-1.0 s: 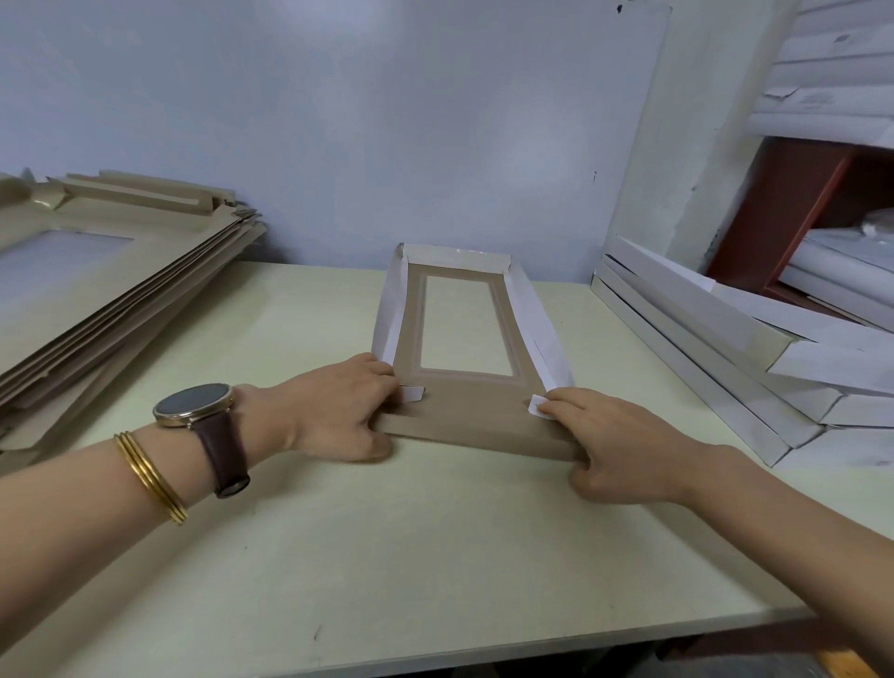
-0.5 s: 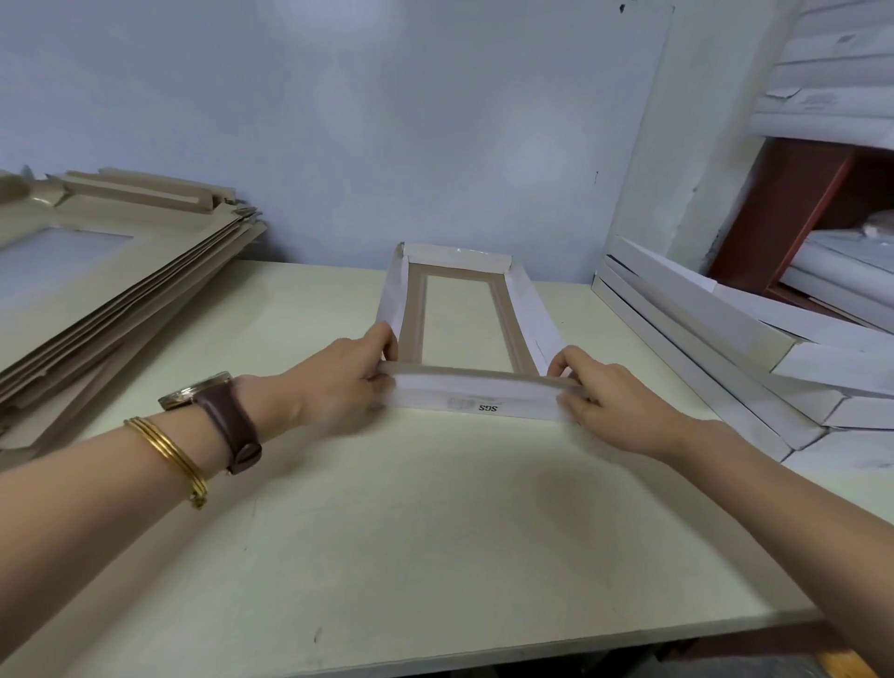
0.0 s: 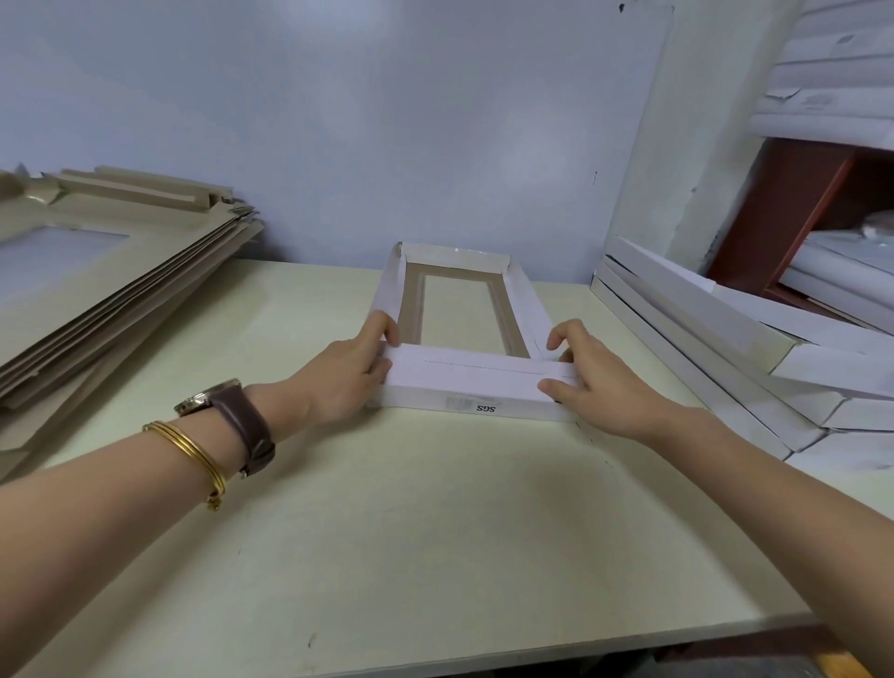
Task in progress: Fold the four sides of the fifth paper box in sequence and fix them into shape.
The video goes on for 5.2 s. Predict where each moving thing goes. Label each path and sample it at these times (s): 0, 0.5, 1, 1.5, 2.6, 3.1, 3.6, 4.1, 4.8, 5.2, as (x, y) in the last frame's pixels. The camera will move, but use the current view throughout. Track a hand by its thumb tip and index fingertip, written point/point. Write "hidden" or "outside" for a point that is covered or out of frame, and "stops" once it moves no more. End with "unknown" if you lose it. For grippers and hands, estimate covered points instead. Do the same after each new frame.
left hand: (381, 355)/(389, 346) (402, 390)/(383, 390) (458, 400)/(443, 409) (502, 409)/(500, 412) (499, 408)/(501, 414) (541, 411)/(542, 412) (543, 412)/(547, 426) (543, 416)/(534, 427) (551, 418)/(526, 386) (515, 395)/(514, 364)
right hand: (543, 378)/(549, 351) (545, 409)/(535, 404) (555, 412)/(572, 417) (564, 386)/(574, 388) (562, 394)/(561, 389) (563, 396)/(569, 387) (567, 401)/(569, 393) (581, 393)/(568, 394) (559, 424)/(547, 422) (520, 414)/(525, 410)

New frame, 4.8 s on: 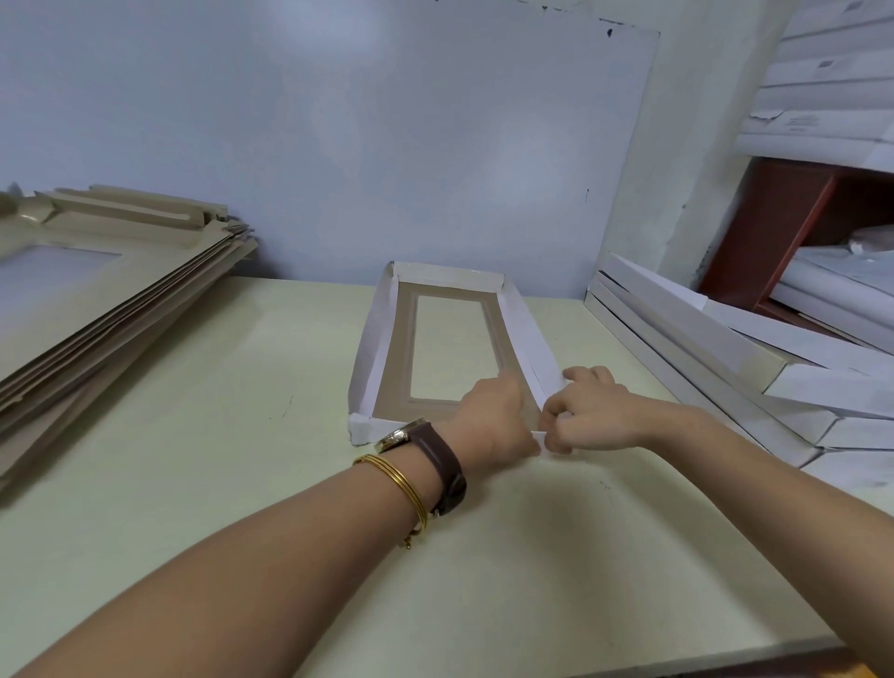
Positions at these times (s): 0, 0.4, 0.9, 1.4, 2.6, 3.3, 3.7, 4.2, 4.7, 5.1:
left hand: (546, 438)/(520, 405) (509, 415)/(508, 383) (376, 369)/(373, 359) (370, 395)/(372, 377) (384, 402)/(380, 404) (354, 425)/(368, 407) (384, 430)/(378, 430) (359, 447)/(358, 439) (363, 443)/(351, 430) (376, 438)/(365, 417)
right hand: (554, 444)/(542, 442) (515, 434)/(519, 431) (513, 428)/(494, 437) (445, 428)/(444, 442) (429, 430)/(421, 440) (430, 428)/(428, 435) (430, 427)/(428, 434) (505, 438)/(520, 445) (546, 426)/(542, 432) (565, 393)/(562, 391)

